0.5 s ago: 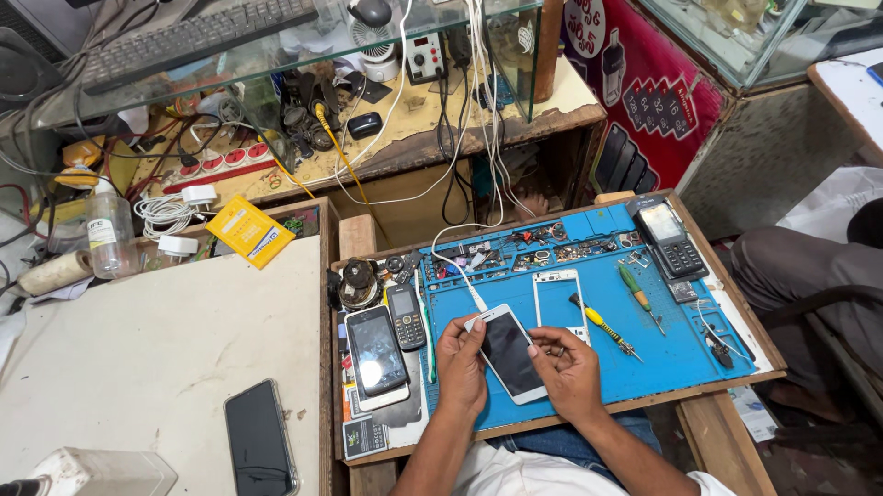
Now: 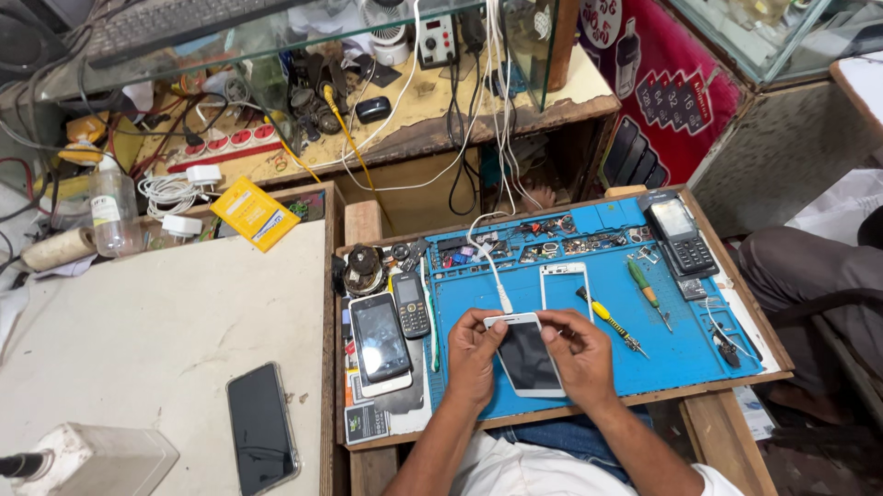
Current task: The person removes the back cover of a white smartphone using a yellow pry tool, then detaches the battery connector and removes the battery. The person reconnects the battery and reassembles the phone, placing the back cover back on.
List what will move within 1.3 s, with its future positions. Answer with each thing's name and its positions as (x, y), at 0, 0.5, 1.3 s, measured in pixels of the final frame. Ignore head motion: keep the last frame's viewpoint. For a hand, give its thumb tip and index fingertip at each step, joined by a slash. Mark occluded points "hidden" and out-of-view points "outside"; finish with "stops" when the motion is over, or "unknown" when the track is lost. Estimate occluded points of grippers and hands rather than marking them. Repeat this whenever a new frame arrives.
white smartphone: (526, 355) (522, 341) (513, 326)
left hand: (504, 321)/(502, 317) (494, 317)/(494, 310) (496, 327)/(482, 312)
right hand: (544, 333)/(539, 315) (525, 322)/(527, 315) (505, 339)/(514, 316)

